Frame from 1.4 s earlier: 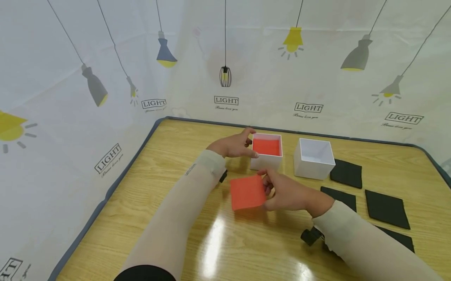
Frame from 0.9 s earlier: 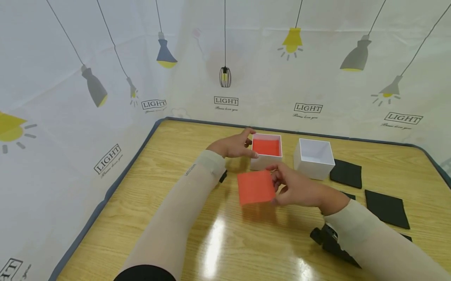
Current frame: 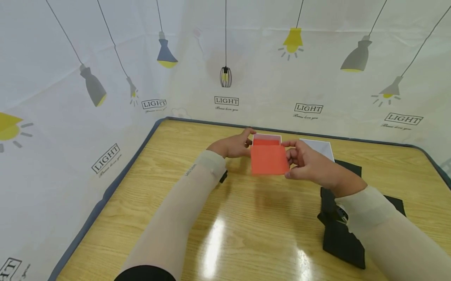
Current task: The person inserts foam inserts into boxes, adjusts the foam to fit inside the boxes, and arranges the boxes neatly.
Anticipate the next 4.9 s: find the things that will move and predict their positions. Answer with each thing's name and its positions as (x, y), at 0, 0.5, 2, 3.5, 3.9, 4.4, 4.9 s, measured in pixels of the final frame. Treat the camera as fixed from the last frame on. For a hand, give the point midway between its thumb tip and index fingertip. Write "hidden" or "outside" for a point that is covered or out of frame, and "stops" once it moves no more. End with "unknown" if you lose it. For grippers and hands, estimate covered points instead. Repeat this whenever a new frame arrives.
red square foam insert: (270, 160) (270, 148) (269, 142) (267, 143) (266, 143) stops
right hand: (281, 158) (282, 146) (276, 138) (268, 143) (265, 151) (264, 156) (265, 150)

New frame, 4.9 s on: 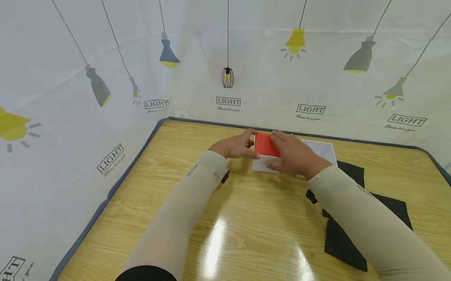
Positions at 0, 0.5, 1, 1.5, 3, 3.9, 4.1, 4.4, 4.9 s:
left hand: (258, 145) (258, 145) (258, 144) (259, 145) (276, 131) (319, 148) (321, 147) (318, 147) (311, 149)
right hand: (267, 151) (265, 154) (265, 160) (264, 162) (309, 183) (340, 197) (346, 198) (355, 200) (351, 203)

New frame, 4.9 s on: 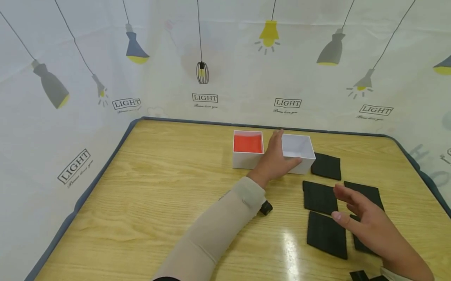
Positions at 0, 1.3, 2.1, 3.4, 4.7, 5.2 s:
black square foam insert: (327, 235) (327, 235) (327, 233) (326, 229) (321, 209) (322, 208)
right hand: (329, 194) (331, 228) (329, 232) (327, 226) (324, 204) (324, 202)

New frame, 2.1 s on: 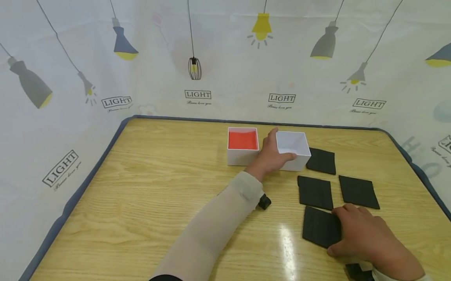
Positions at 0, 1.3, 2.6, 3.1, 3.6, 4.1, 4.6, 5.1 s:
black square foam insert: (323, 228) (322, 224) (317, 205) (317, 203) (319, 200) (320, 196) (320, 191) (320, 180)
right hand: (325, 228) (323, 222) (320, 199) (319, 197) (322, 195) (325, 192) (324, 188) (323, 177)

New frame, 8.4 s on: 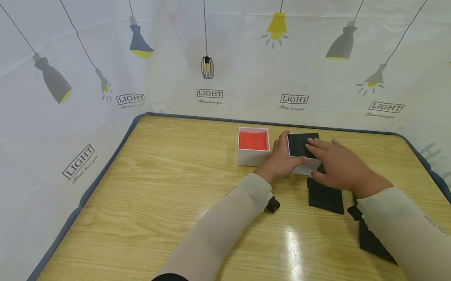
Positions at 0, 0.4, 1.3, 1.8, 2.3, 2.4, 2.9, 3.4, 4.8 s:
right hand: (306, 158) (304, 159) (303, 160) (301, 161) (305, 161) (306, 162) (304, 165) (303, 158) (333, 174)

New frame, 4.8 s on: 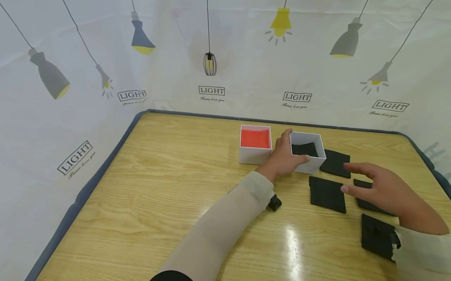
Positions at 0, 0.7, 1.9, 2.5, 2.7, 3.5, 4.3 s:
right hand: (336, 173) (337, 178) (332, 188) (330, 193) (329, 193) unknown

